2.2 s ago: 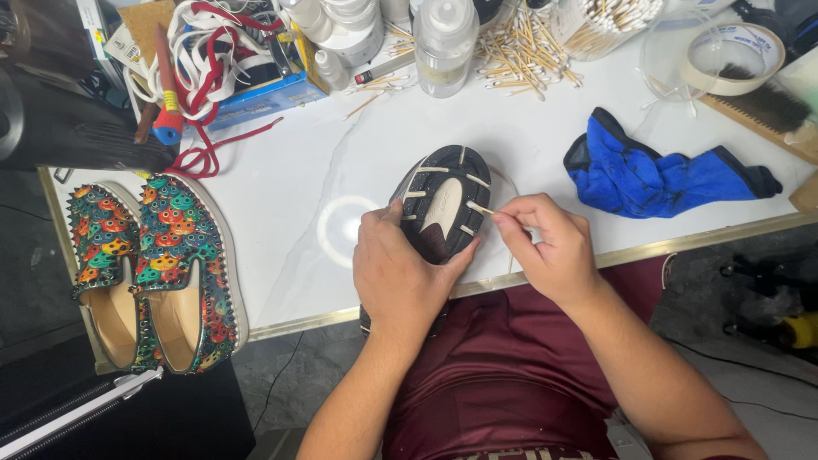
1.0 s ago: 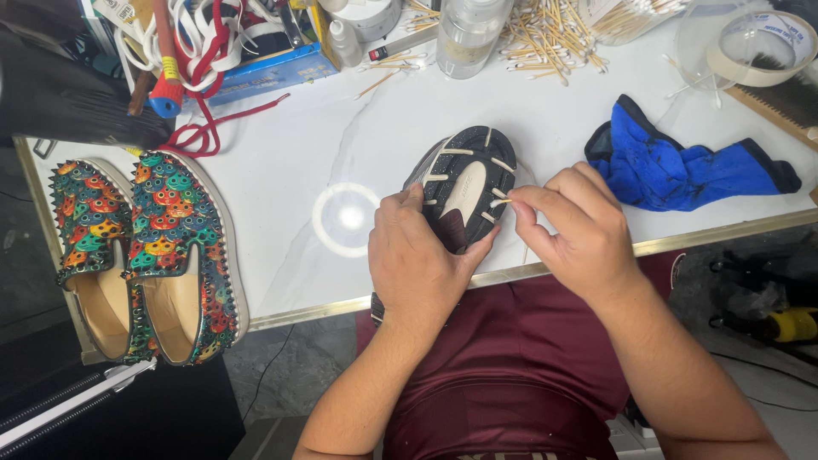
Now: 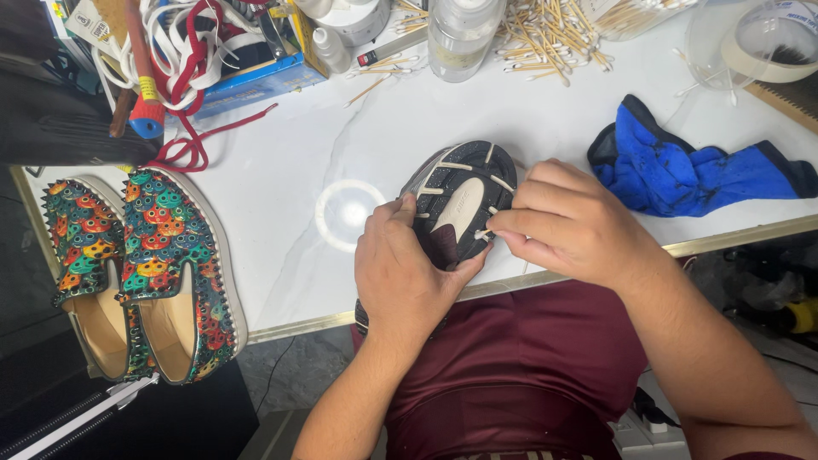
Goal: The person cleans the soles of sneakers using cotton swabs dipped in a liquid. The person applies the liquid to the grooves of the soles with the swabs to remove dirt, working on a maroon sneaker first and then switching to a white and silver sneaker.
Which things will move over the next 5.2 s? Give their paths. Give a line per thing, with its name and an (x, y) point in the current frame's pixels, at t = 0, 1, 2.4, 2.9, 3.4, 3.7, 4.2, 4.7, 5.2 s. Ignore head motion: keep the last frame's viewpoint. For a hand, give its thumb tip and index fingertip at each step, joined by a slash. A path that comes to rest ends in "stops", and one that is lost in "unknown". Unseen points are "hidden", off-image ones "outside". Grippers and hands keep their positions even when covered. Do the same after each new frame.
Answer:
maroon sneaker: (455, 217) (436, 246) (445, 214) (442, 210) (436, 209) (424, 184) (430, 179) (427, 178) (416, 169)
wooden cotton swab: (487, 233) (483, 221) (447, 213) (446, 208) (447, 239) (426, 252) (398, 240) (390, 241) (507, 218)
left hand: (484, 246)/(408, 200) (430, 286)/(373, 222) (435, 196)/(414, 108) (428, 190)/(410, 107) (406, 188)/(402, 107) (378, 179)/(362, 104) (391, 173)/(364, 106) (388, 171)/(362, 106) (365, 165)/(348, 108)
right hand: (503, 235)/(497, 223) (490, 218)/(491, 211) (489, 217)/(482, 208) (489, 215)/(482, 205) (490, 241)/(486, 233) (477, 259)/(468, 249) (447, 251)/(438, 239) (451, 252)/(434, 236) (549, 215)/(546, 209)

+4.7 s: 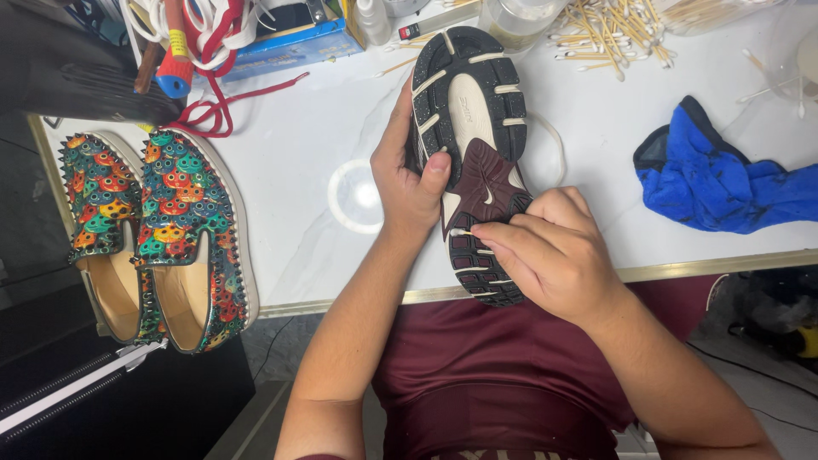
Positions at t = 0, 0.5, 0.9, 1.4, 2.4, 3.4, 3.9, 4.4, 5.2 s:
maroon sneaker: (479, 166) (465, 155) (462, 155) (462, 151) (414, 262) outside outside hidden hidden
wooden cotton swab: (465, 233) (585, 218) (535, 239) (518, 248) (595, 180) stops
left hand: (444, 155)/(415, 81) (417, 146)/(397, 82) (419, 143)/(391, 79) (421, 142)/(383, 86) (361, 336)/(358, 319) outside unknown
right hand: (495, 246)/(482, 229) (603, 217)/(604, 211) (557, 243)/(548, 232) (538, 253)/(530, 242) (467, 282)/(467, 213) (416, 229)/(412, 193) (421, 223)/(414, 198) (413, 220)/(403, 206) (421, 215)/(415, 200)

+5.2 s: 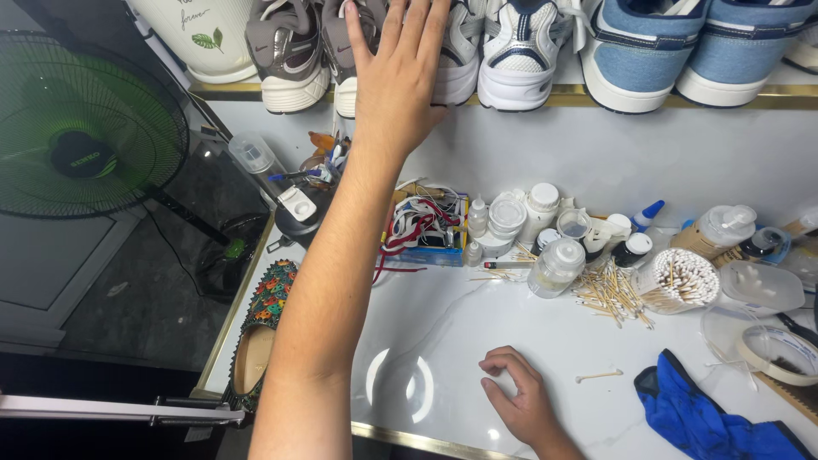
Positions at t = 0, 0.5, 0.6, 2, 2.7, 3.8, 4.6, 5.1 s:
white and silver sneaker: (458, 57) (475, 57) (482, 59) (558, 373) (536, 394) (515, 366) (491, 405) (468, 368)
wooden cotton swab: (598, 376) (598, 376) (598, 376) hidden hidden (623, 387) hidden hidden
left hand: (441, 105)/outside (457, 117)/(466, 3) (459, 120)/(471, 7) outside/(464, 399) (488, 363)/(553, 326) (482, 307)/(533, 318) (480, 357)/(529, 375) (438, 329)/(503, 337)
right hand: (486, 381)/(485, 368) (491, 357)/(495, 335) (499, 284)/(521, 248) (610, 339)/(586, 278) (576, 377)/(567, 349) (633, 401)/(633, 384) (558, 343)/(562, 334) (508, 334)/(509, 305)

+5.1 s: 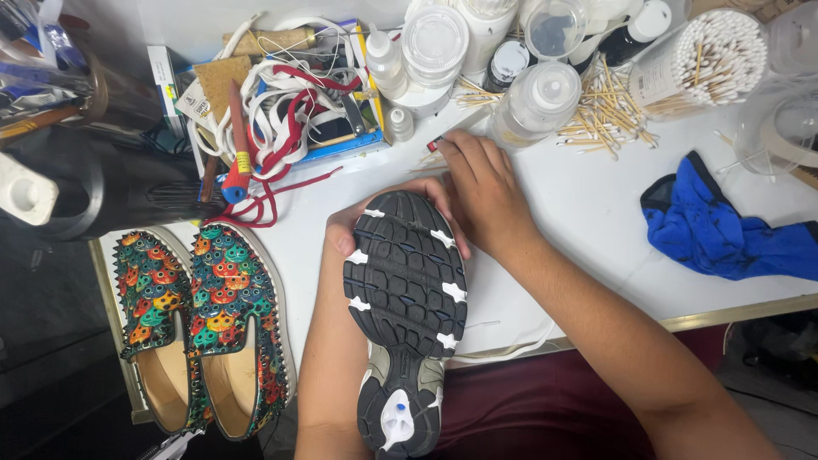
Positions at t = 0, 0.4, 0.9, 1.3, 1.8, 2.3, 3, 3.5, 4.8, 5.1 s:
white and silver sneaker: (405, 313) (399, 310) (415, 311) (417, 309) (428, 319) (434, 313) (443, 311) (447, 315) (458, 330) (462, 331)
wooden cotton swab: hidden hidden hidden hidden hidden (497, 191) (619, 94) (610, 96) (495, 256) (488, 256)
left hand: (344, 255)/(445, 217) (339, 249)/(439, 210) (362, 243)/(456, 203) (369, 238)/(451, 195) (388, 242)/(476, 208) (398, 231)/(480, 197) (379, 241)/(477, 190) (377, 251)/(479, 197) (392, 295)/(490, 220) (396, 290)/(495, 223)
right hand: (453, 184)/(443, 144) (450, 187)/(437, 140) (466, 198)/(462, 178) (457, 195)/(446, 139) (487, 204)/(476, 182) (515, 197)/(504, 184) (617, 94)/(622, 84) (603, 93)/(611, 88) (516, 265)/(519, 250) (512, 264)/(513, 249)

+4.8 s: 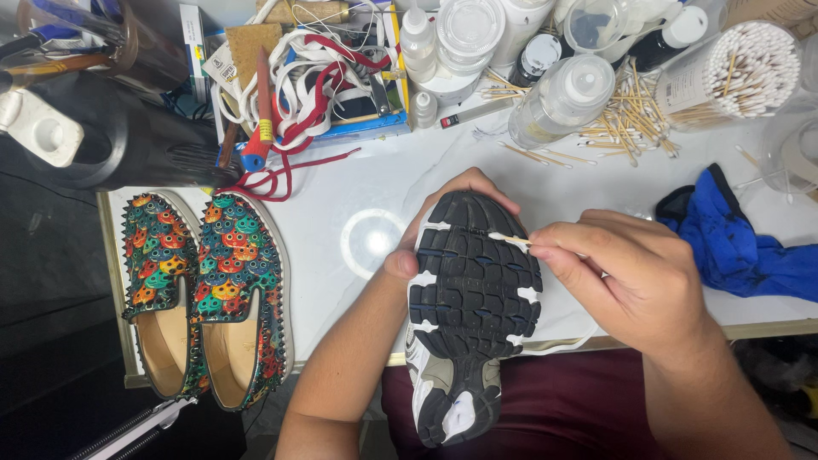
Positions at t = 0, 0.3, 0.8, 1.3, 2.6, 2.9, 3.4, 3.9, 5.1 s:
white and silver sneaker: (469, 310) (472, 312) (459, 295) (465, 289) (500, 322) (504, 319) (505, 322) (509, 324) (495, 369)
wooden cotton swab: (514, 239) (506, 238) (550, 195) (639, 88) (512, 251) (508, 254) (538, 258) (644, 142) hidden
left hand: (407, 270)/(508, 206) (411, 265)/(512, 210) (397, 239)/(494, 196) (415, 223)/(489, 170) (453, 277)/(530, 216) (463, 279)/(535, 219) (456, 277)/(529, 220) (472, 296)/(525, 231) (440, 338)/(501, 262)
right hand: (534, 249)/(539, 234) (530, 248)/(533, 232) (572, 200)/(579, 192) (649, 94)/(653, 101) (544, 261)/(539, 242) (540, 265)/(539, 247) (568, 267)/(566, 249) (654, 146)/(656, 140) (612, 79)/(641, 59)

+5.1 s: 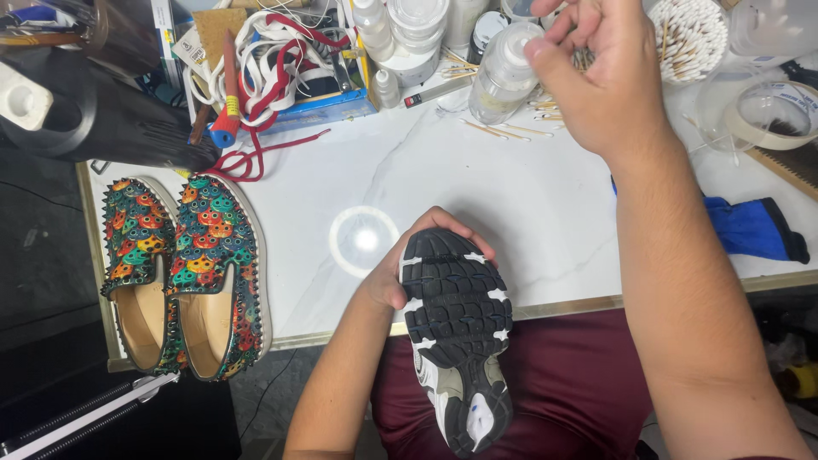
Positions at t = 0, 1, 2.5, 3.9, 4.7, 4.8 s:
wooden cotton swab: hidden (564, 6) (547, 7) (558, 51) (449, 265) (450, 263)
left hand: (401, 304)/(462, 232) (413, 291)/(462, 232) (398, 284)/(454, 231) (407, 295)/(470, 234) (395, 300)/(450, 236) (397, 300)/(452, 238)
right hand: (542, 44)/(566, 23) (525, 61)/(571, 36) (526, 63)/(543, 26) (579, 53)/(592, 67) (466, 287)/(467, 271) (465, 281)/(464, 267)

